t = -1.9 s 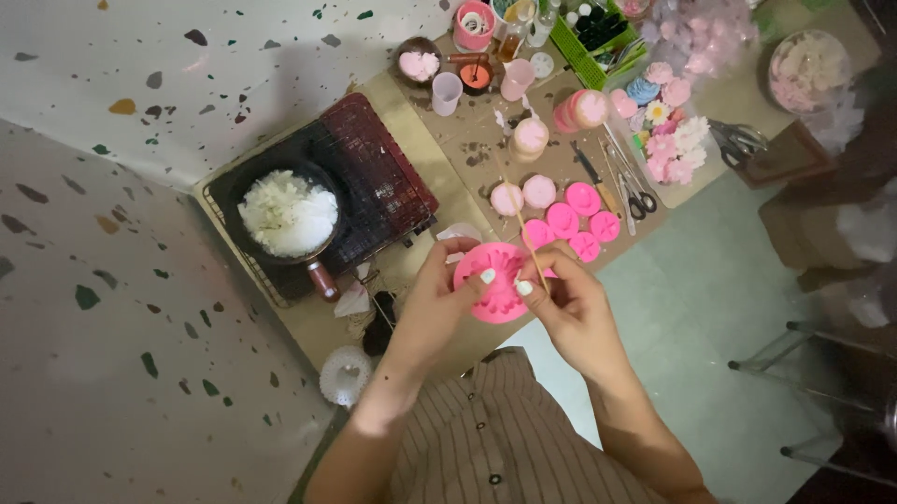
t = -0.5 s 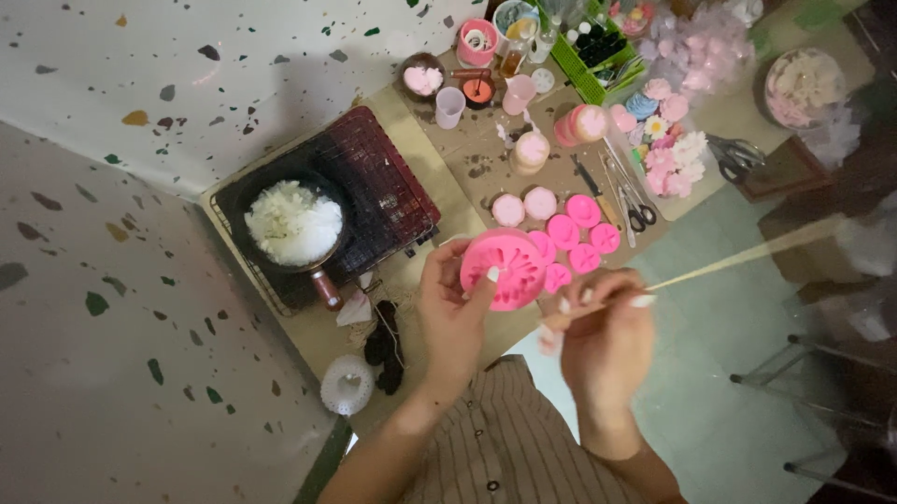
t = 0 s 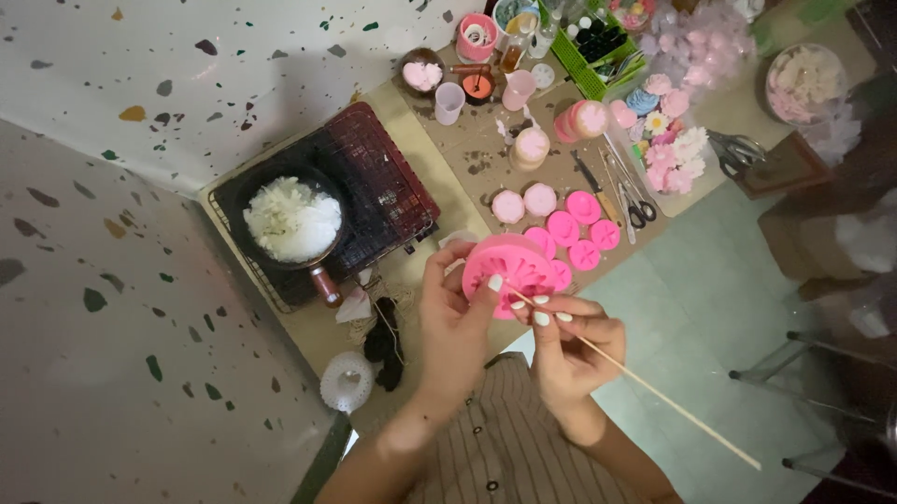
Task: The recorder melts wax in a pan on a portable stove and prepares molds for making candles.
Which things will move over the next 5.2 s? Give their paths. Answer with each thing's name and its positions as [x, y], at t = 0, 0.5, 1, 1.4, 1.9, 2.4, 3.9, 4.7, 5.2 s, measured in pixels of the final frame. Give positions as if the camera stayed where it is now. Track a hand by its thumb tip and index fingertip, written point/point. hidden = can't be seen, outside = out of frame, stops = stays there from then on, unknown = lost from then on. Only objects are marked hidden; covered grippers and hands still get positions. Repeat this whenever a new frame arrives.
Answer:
pink silicone flower mold: [506, 276] [504, 275] [499, 271] [498, 266] [495, 267] [490, 267] [490, 266] stops
long wooden skewer: [638, 379] [627, 364] [623, 369] [621, 356] [599, 374] [599, 375] [654, 215] [657, 293] [642, 285]
left hand: [491, 283]/[469, 245] [493, 282]/[472, 248] [487, 274]/[468, 249] [487, 274]/[460, 247] [483, 275]/[454, 242] [480, 274]/[449, 245] [485, 272]/[446, 228] stops
right hand: [544, 313]/[571, 317] [541, 306]/[566, 311] [530, 295]/[552, 306] [521, 284]/[532, 291] [519, 294]/[540, 308] [513, 291]/[529, 307] [572, 276]/[550, 286] [569, 267]/[566, 261] [550, 265]/[549, 263]

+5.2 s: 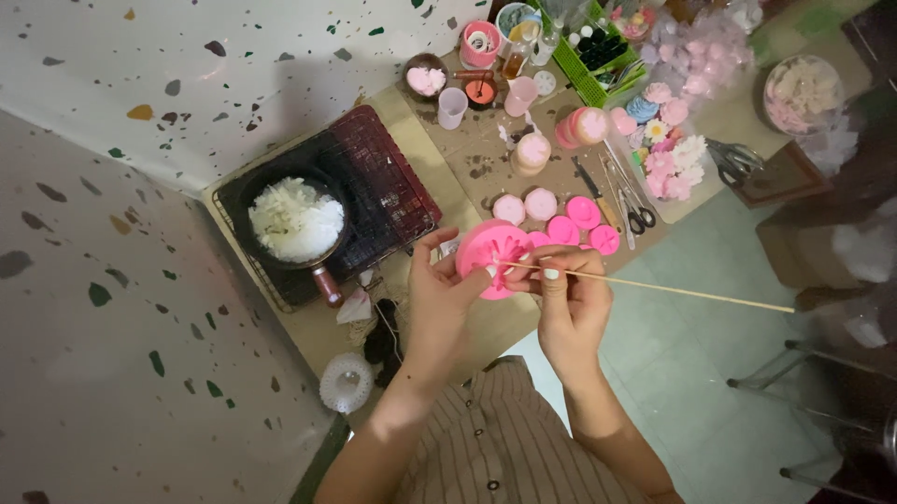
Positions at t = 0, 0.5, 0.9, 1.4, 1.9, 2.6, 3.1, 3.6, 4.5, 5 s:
pink silicone flower mold: [495, 259] [490, 263] [485, 265] [490, 261] [498, 252] [505, 251] [491, 263] [516, 186] [483, 156] [479, 154]
long wooden skewer: [645, 286] [635, 296] [575, 314] [548, 283] [631, 269] [536, 216] [598, 228] [618, 191] [624, 175] [638, 175]
left hand: [487, 271]/[456, 230] [484, 272]/[452, 231] [483, 273]/[450, 236] [486, 271]/[448, 238] [479, 264]/[453, 235] [490, 271]/[465, 240] [480, 273]/[458, 254] [506, 189]/[496, 185] [485, 155]/[477, 146] [475, 157]/[475, 145]
right hand: [553, 265]/[552, 263] [538, 271]/[536, 269] [517, 277]/[514, 280] [512, 265]/[513, 270] [544, 255]/[539, 255] [515, 260]/[518, 257] [551, 256]/[546, 269] [593, 224]/[593, 233] [630, 201]/[634, 196] [712, 193]/[704, 198]

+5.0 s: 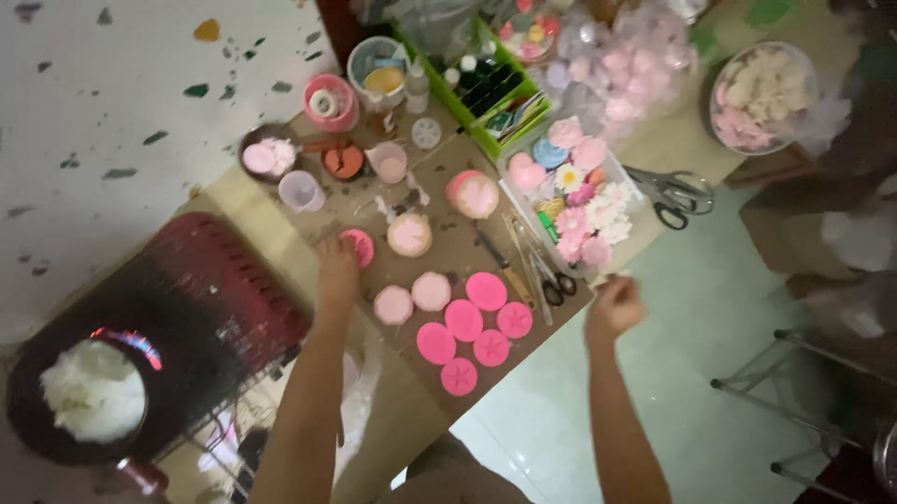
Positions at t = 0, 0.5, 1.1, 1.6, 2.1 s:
metal scissors with gray handles: [670, 185] [667, 185] [763, 222] [589, 297] [473, 448]
left hand: [349, 253]/[348, 238] [337, 251]/[333, 238] [191, 382]/[150, 380] outside outside
right hand: [618, 274]/[611, 279] [686, 197]/[686, 182] [750, 244]/[761, 252] [576, 327]/[584, 334] [453, 474]/[461, 477]

